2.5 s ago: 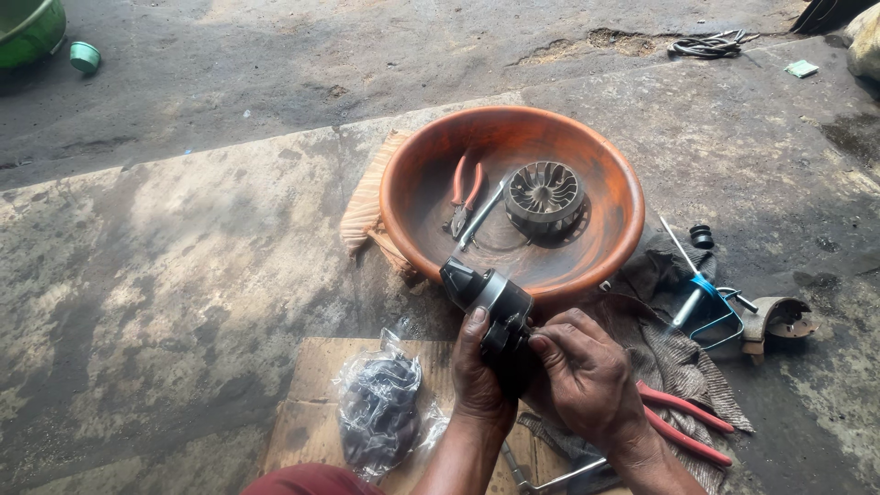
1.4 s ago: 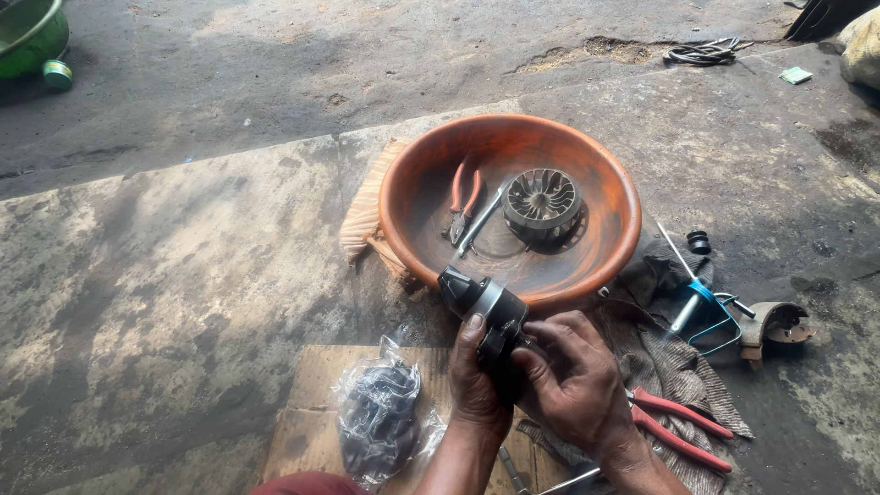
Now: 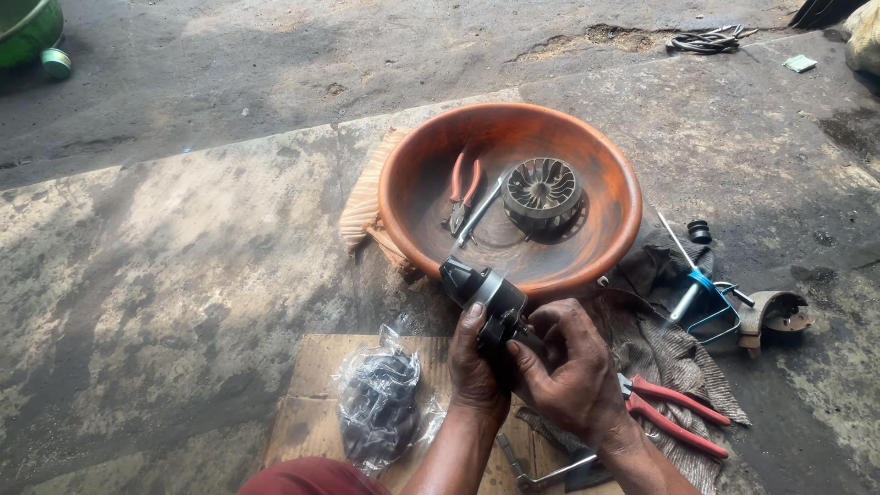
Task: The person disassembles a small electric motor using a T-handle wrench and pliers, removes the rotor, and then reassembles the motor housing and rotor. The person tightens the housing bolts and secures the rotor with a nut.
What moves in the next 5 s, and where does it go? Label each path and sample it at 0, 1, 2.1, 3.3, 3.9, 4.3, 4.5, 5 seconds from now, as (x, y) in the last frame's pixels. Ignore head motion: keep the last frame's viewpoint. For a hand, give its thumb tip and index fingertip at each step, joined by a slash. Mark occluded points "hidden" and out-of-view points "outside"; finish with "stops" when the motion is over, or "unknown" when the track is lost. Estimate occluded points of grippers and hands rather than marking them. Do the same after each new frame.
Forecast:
black starter motor: (495, 311) (489, 315) (493, 319) (508, 324) (468, 306) (399, 297) stops
round finned rotor: (542, 193) (542, 193) (542, 193) (548, 173) (747, 241) stops
orange plastic basin: (510, 201) (510, 201) (510, 201) (510, 201) (510, 201) (500, 214) (518, 278) (523, 261)
left hand: (475, 307)/(497, 295) (468, 307)/(493, 294) (473, 308)/(495, 302) (468, 287)/(495, 283) (411, 287)/(446, 273) (331, 298)/(369, 265) (324, 306)/(367, 267) (332, 300)/(371, 269)
right hand: (520, 339)/(531, 327) (514, 340)/(527, 329) (519, 333)/(523, 327) (572, 168)/(576, 176) (784, 233)/(821, 252) (522, 317)/(507, 303) (532, 361)/(529, 344) (511, 245)/(518, 238)

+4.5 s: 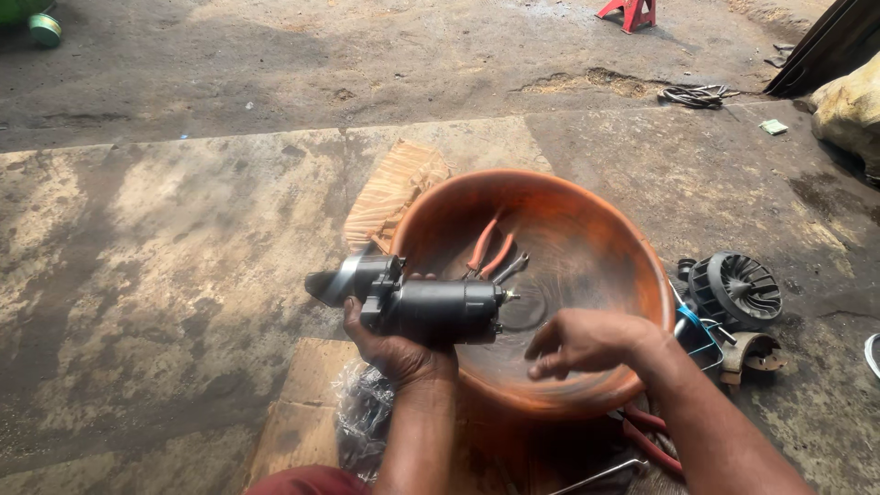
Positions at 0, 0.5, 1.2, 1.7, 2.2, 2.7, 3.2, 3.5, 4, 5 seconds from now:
black starter motor: (413, 302) (411, 297) (412, 288) (428, 292) (485, 305) (412, 314) (491, 317) (562, 372) (562, 372) (570, 372)
silver ring wrench: (510, 271) (510, 271) (493, 258) (592, 246) stops
left hand: (344, 304)/(387, 268) (349, 298)/(389, 270) (360, 279)/(386, 262) (371, 282)/(403, 260) (404, 280)/(459, 246) (362, 311)/(411, 252) (453, 286)/(495, 271) (540, 328)/(590, 328) (543, 328)/(592, 338) (549, 326)/(598, 339)
right hand: (539, 374)/(534, 358) (513, 258)/(520, 251) (527, 243)/(531, 241) (546, 311)/(540, 307) (560, 297)/(570, 301) (522, 324)/(522, 312) (541, 292)/(538, 293) (603, 337)/(602, 335) (601, 322)/(579, 331) (612, 322)/(594, 323)

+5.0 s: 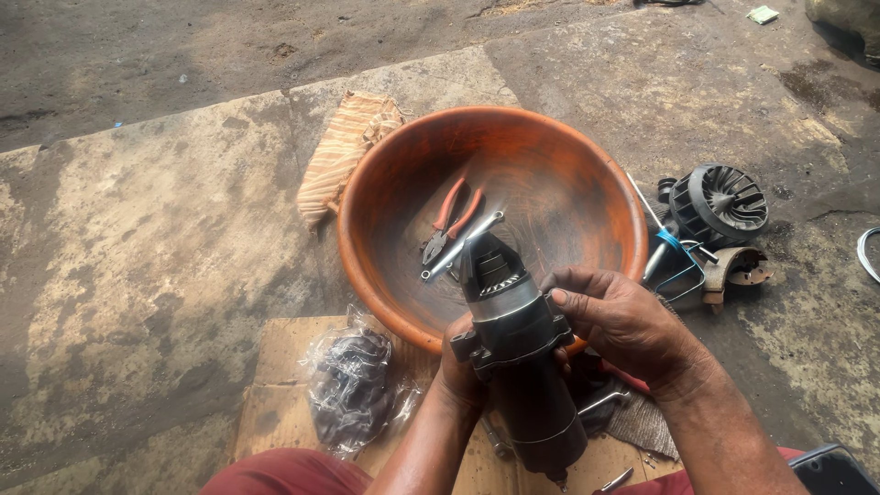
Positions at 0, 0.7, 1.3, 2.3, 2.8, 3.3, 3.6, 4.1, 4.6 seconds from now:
black starter motor: (520, 351) (526, 345) (520, 345) (485, 305) (488, 310) (480, 304) (481, 302) (477, 302) (474, 303)
left hand: (493, 304)/(549, 309) (501, 304)/(543, 302) (494, 297)/(550, 305) (420, 270)/(488, 259) (430, 278)/(495, 249) (409, 277)/(477, 257) (415, 272)/(472, 255) stops
right hand: (560, 292)/(543, 294) (559, 291)/(549, 287) (549, 302)/(535, 300) (532, 292)/(536, 284) (543, 277)/(519, 290) (520, 287)/(518, 288) (517, 288)/(520, 280) (517, 270)/(505, 289) (511, 280)/(509, 281)

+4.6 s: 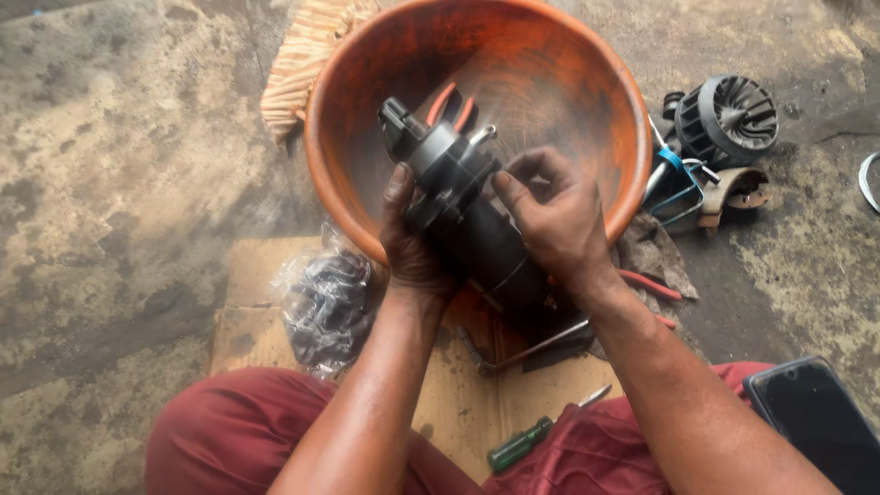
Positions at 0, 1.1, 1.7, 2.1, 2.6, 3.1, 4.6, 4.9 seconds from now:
right hand: (503, 181)/(501, 184) (513, 168)/(494, 195) (507, 173)/(497, 186) (518, 167)/(492, 187) (509, 183)/(508, 183) (521, 169)/(501, 195) (510, 184)/(508, 188) (504, 183)/(506, 182)

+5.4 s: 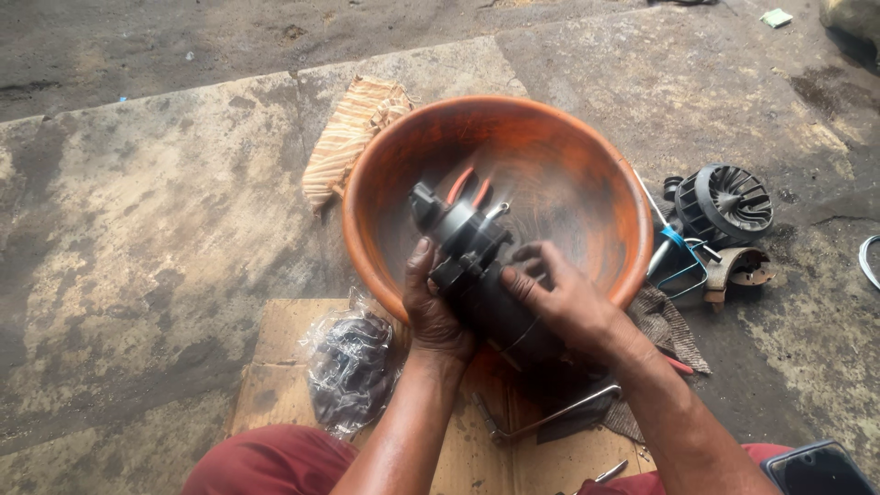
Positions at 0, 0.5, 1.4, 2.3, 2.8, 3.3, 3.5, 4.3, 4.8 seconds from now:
black starter motor: (481, 278) (397, 210) (328, 199) (341, 202) (336, 206) (486, 275) (493, 272) (481, 263) (481, 258)
small orange-handled pliers: (469, 188) (469, 188) (509, 216) (535, 227) stops
left hand: (421, 241)/(464, 220) (428, 235)/(406, 181) (374, 216)/(291, 190) (385, 225)/(296, 209) (372, 226)/(323, 198) (462, 288)/(521, 253) (467, 282)/(520, 256) (451, 266)/(507, 246) (454, 258)/(504, 241)
right hand: (512, 276)/(522, 257) (487, 208)/(472, 240) (532, 210)/(535, 215) (447, 216)/(456, 214) (464, 185)/(469, 187) (567, 259)/(556, 254) (564, 256)/(557, 249) (553, 261)/(545, 244) (562, 251)/(543, 251)

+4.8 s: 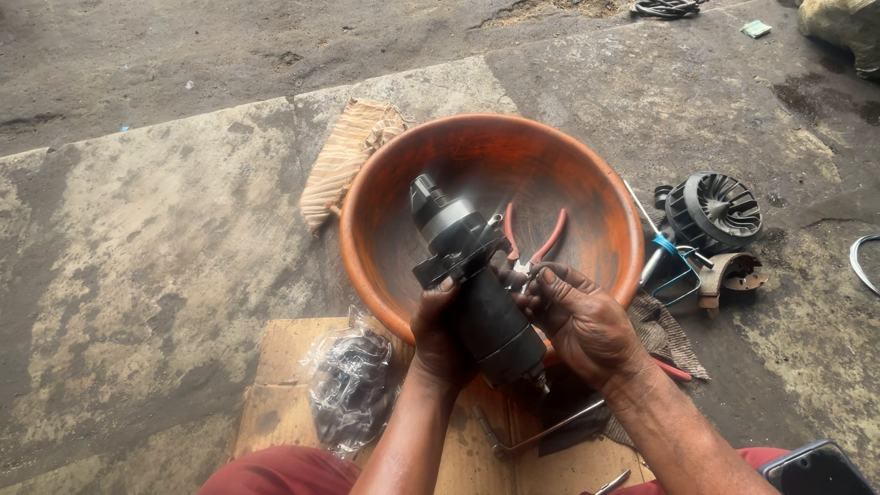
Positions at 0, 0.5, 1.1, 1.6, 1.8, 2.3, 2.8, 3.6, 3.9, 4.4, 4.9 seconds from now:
black starter motor: (476, 282) (481, 288) (477, 285) (477, 283) (484, 274) (493, 270) (505, 298) stops
left hand: (449, 283)/(498, 265) (447, 287)/(506, 267) (441, 286)/(501, 267) (441, 288)/(501, 268) (469, 290)/(498, 254) (513, 297)/(479, 252) (528, 314)/(508, 274) stops
right hand: (554, 272)/(536, 272) (556, 277)/(534, 276) (542, 288)/(522, 282) (543, 287)/(524, 275) (563, 273)/(543, 272) (561, 291)/(555, 277) (539, 296)/(520, 289) (533, 302)/(518, 279) (545, 291)/(523, 288) (541, 295)/(509, 280) (530, 297)/(515, 290)

